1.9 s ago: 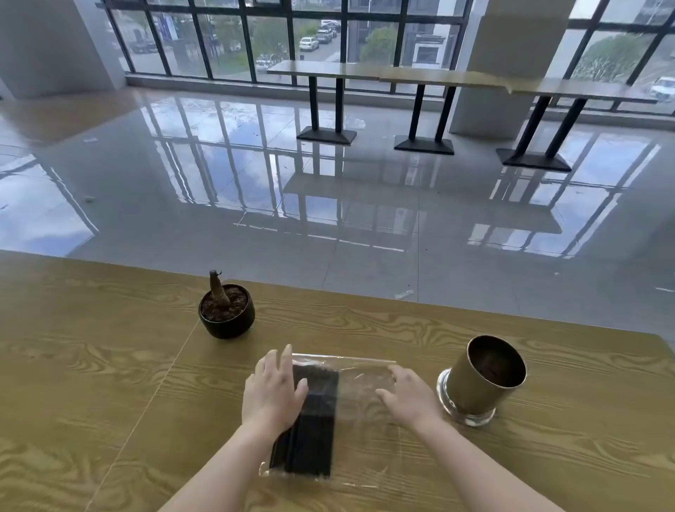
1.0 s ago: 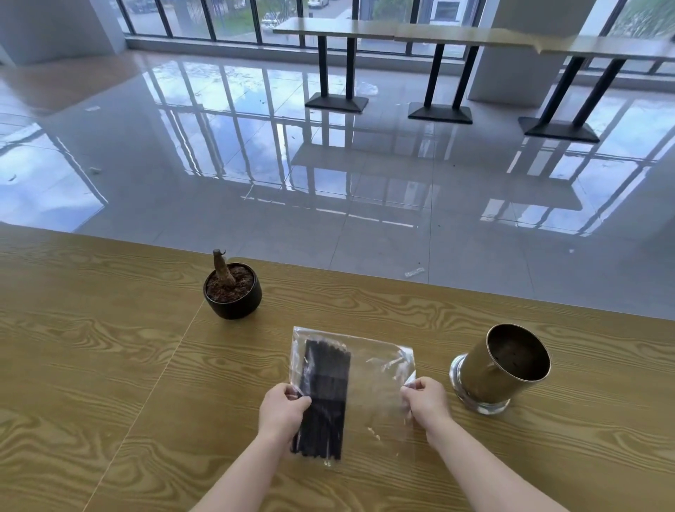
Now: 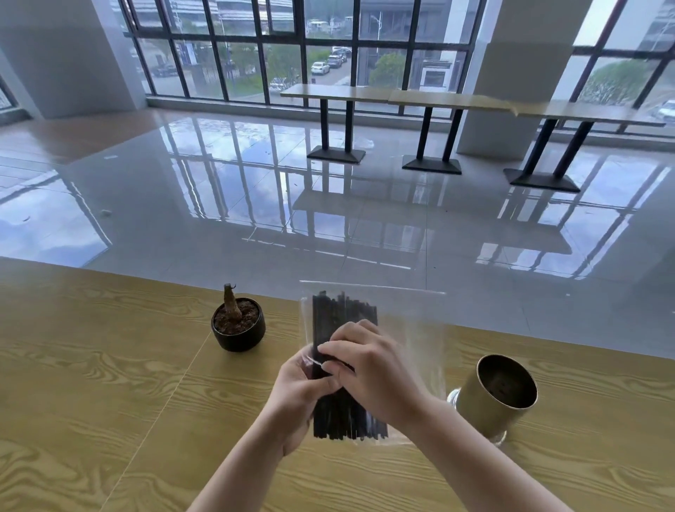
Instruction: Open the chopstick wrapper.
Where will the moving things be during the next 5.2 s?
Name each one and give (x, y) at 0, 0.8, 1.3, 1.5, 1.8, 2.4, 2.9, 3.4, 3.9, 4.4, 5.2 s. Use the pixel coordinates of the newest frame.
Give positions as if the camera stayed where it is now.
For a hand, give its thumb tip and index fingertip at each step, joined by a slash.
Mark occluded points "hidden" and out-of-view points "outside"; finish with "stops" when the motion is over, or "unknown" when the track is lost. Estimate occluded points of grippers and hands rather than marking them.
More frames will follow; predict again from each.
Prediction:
clear plastic bag: (374, 361) (383, 355) (369, 364) (365, 354) (370, 352) (364, 350) (391, 322) (406, 321) (418, 344) (429, 367) (430, 349)
large bundle of black chopsticks: (346, 365) (357, 367) (351, 373) (346, 363) (348, 362) (336, 373) (345, 380) (396, 384) (384, 414) (386, 432) (423, 412)
left hand: (343, 383)/(341, 357) (362, 376)/(353, 351) (370, 385)/(350, 355) (362, 376)/(346, 342) (360, 378)/(347, 341) (352, 390)/(338, 354) (351, 395)/(339, 361) (405, 317)/(390, 268) (376, 328)/(388, 333) (383, 335)/(377, 343) (387, 281)/(382, 285)
right hand: (326, 360)/(322, 351) (336, 322)/(338, 326) (344, 323)/(343, 308) (374, 378)/(369, 326) (405, 373)/(390, 329) (431, 265)/(429, 261) (444, 207)/(445, 209) (396, 229)/(400, 234) (441, 239)/(444, 206) (426, 238)/(418, 243) (507, 379)/(481, 325)

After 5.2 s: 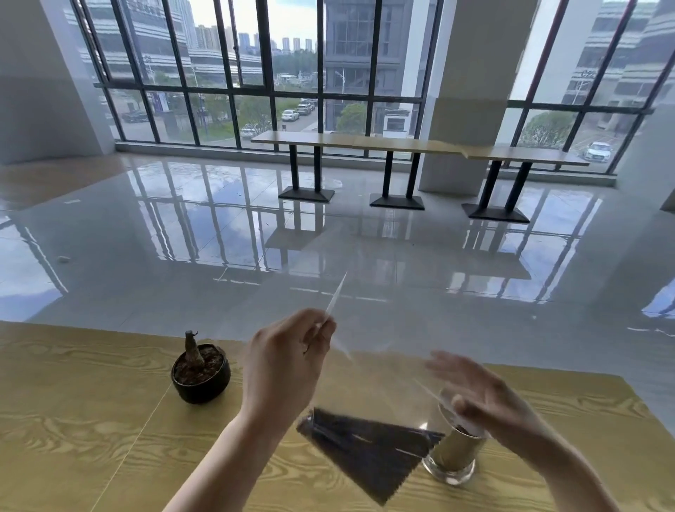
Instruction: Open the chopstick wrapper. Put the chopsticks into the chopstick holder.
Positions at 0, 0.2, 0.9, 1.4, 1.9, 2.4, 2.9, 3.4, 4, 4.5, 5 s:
clear plastic bag: (374, 385) (369, 379) (341, 313) (338, 288) (364, 278) (449, 314) (578, 363) (645, 403) (599, 394) (560, 365) (553, 361)
large bundle of black chopsticks: (369, 449) (355, 430) (373, 372) (362, 363) (398, 368) (484, 408) (611, 470) outside (658, 476) (584, 436) (565, 429)
left hand: (333, 322)/(329, 326) (324, 313)/(324, 314) (237, 306)/(197, 290) (338, 337)/(342, 329) (374, 338)/(372, 325) (465, 366)/(465, 370) (565, 412)/(570, 413) (610, 448)/(621, 453) (579, 438)/(594, 450) (558, 419)/(568, 430) (548, 412)/(565, 426)
right hand: (446, 408)/(427, 357) (458, 418)/(454, 392) (463, 285)/(453, 286) (454, 263)/(440, 252) (491, 346)/(478, 346) (567, 434)/(539, 422) outside outside outside (672, 393)/(658, 391) outside

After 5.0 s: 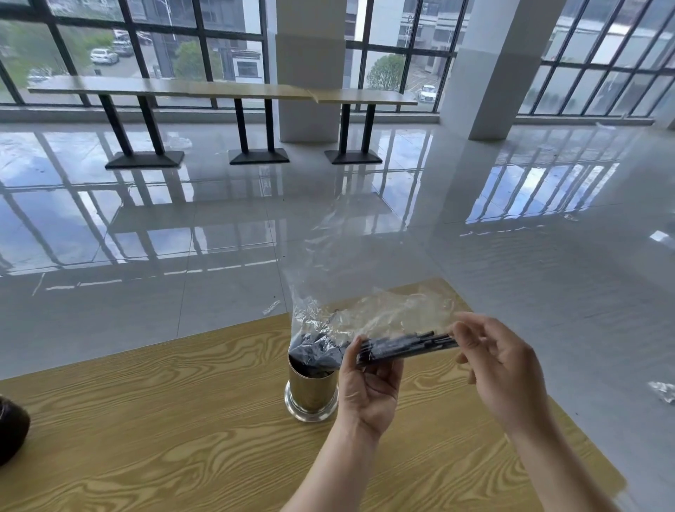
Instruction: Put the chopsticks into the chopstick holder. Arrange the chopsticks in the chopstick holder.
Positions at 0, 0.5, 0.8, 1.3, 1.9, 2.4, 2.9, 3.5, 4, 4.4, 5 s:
clear plastic bag: (364, 290) (338, 272) (337, 265) (337, 254) (376, 233) (438, 221) (429, 252) (240, 282) (128, 431) (145, 496) (133, 498)
large bundle of black chopsticks: (374, 349) (337, 350) (332, 351) (312, 355) (312, 360) stops
left hand: (370, 336)/(384, 343) (351, 330)/(376, 335) (349, 327)/(376, 334) (341, 333)/(373, 341) (354, 329)/(380, 336) (395, 312)/(393, 315) (362, 274)/(360, 269) (114, 302)/(99, 277) outside outside outside
right hand: (460, 327)/(454, 316) (412, 275)/(409, 278) (415, 282)/(409, 285) (415, 254)/(407, 265) (453, 221)/(440, 232) (523, 208)/(511, 218) (557, 215)/(556, 223) (353, 270)/(349, 266) (230, 435)/(237, 407) (239, 474)/(237, 462) outside/(217, 495)

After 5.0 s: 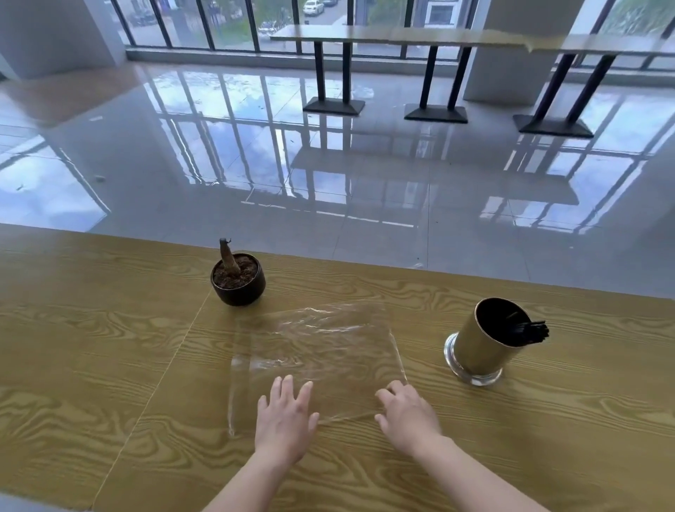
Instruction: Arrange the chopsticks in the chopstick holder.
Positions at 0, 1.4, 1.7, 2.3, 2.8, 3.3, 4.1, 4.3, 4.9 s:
clear plastic bag: (316, 364) (356, 330) stops
large bundle of black chopsticks: (515, 328) (529, 314) (527, 302) (521, 301) (522, 298) (530, 295) (541, 290) (549, 285) (586, 277)
small bunch of black chopsticks: hidden hidden hidden hidden hidden hidden hidden (493, 288) (514, 271)
left hand: (317, 408)/(308, 377) (512, 330)/(502, 326) (504, 309)/(503, 312) (489, 299)/(481, 287) (489, 293)/(487, 289) (491, 292)/(492, 291) (494, 277)/(492, 274) (495, 271)/(492, 268) (522, 254)/(522, 252)
right hand: (377, 410)/(379, 395) (512, 329)/(516, 315) (502, 304)/(507, 297) (514, 303)/(522, 285) (505, 283)/(497, 276) (509, 294)/(506, 273) (505, 279)/(502, 280) (509, 278)/(508, 276) (519, 243)/(519, 233)

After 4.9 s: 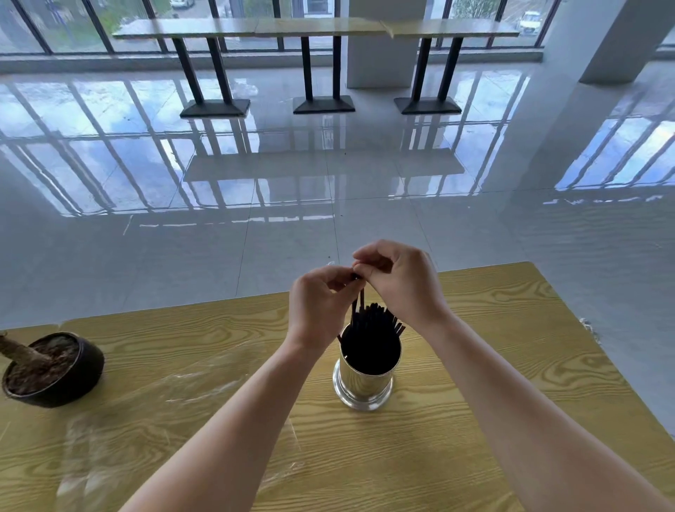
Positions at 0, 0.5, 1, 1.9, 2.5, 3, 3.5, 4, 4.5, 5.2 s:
small bunch of black chopsticks: (358, 299) (344, 288) (292, 278) (288, 286) (324, 284) (322, 282) (313, 263) (365, 294) (398, 323) hidden
left hand: (362, 278)/(363, 275) (340, 263)/(341, 255) (246, 257)/(244, 256) (251, 261)/(247, 255) (309, 264)/(307, 257) (304, 262)/(303, 257) (256, 258)/(255, 253) (305, 322)/(306, 317) (343, 346)/(329, 329) (358, 329)/(362, 321)
right hand: (357, 266)/(354, 255) (376, 262)/(376, 252) (370, 324)/(369, 314) (370, 290)/(369, 282) (315, 267)/(316, 262) (317, 269)/(315, 255) (379, 296)/(360, 308) (395, 264)/(390, 272) (389, 308)/(391, 316) (366, 334)/(375, 332)

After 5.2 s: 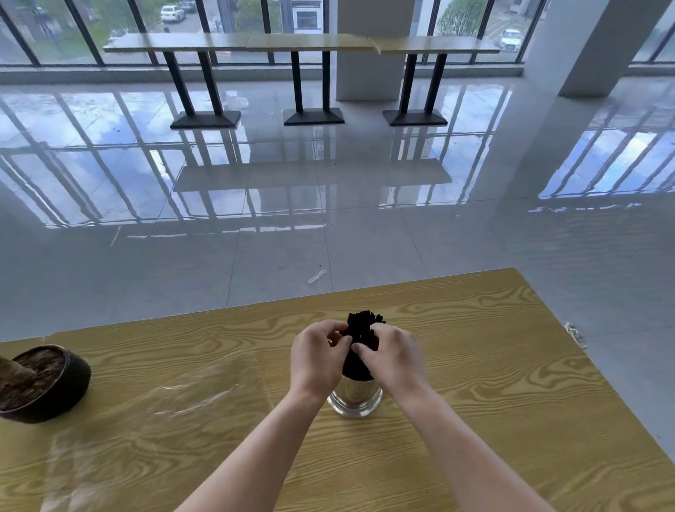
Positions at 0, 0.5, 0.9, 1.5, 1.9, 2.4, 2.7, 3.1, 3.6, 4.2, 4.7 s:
large bundle of black chopsticks: (361, 338) (366, 340) (367, 341) (364, 343) (364, 344) (369, 346) (370, 362) (370, 362) (370, 362) (357, 343) (359, 343)
pair of black chopsticks: hidden hidden hidden hidden (383, 314) (393, 275) (362, 286) (351, 293) (374, 312) hidden hidden
left hand: (347, 336)/(351, 328) (355, 340)/(351, 322) (352, 334)/(355, 320) (352, 336)/(354, 322) (353, 335)/(355, 322) (356, 325)/(359, 326) (368, 279)/(383, 300) (366, 299)/(372, 308) (375, 326)/(376, 316) (338, 337)/(326, 319) (342, 338)/(335, 322)
right hand: (355, 341)/(364, 339) (388, 337)/(385, 329) (383, 318)/(378, 304) (371, 326)/(375, 319) (385, 297)/(391, 289) (421, 254)/(427, 251) (416, 305)/(422, 301) (381, 352)/(387, 336) (378, 285)/(381, 278) (371, 333)/(373, 329) (371, 331)/(380, 311)

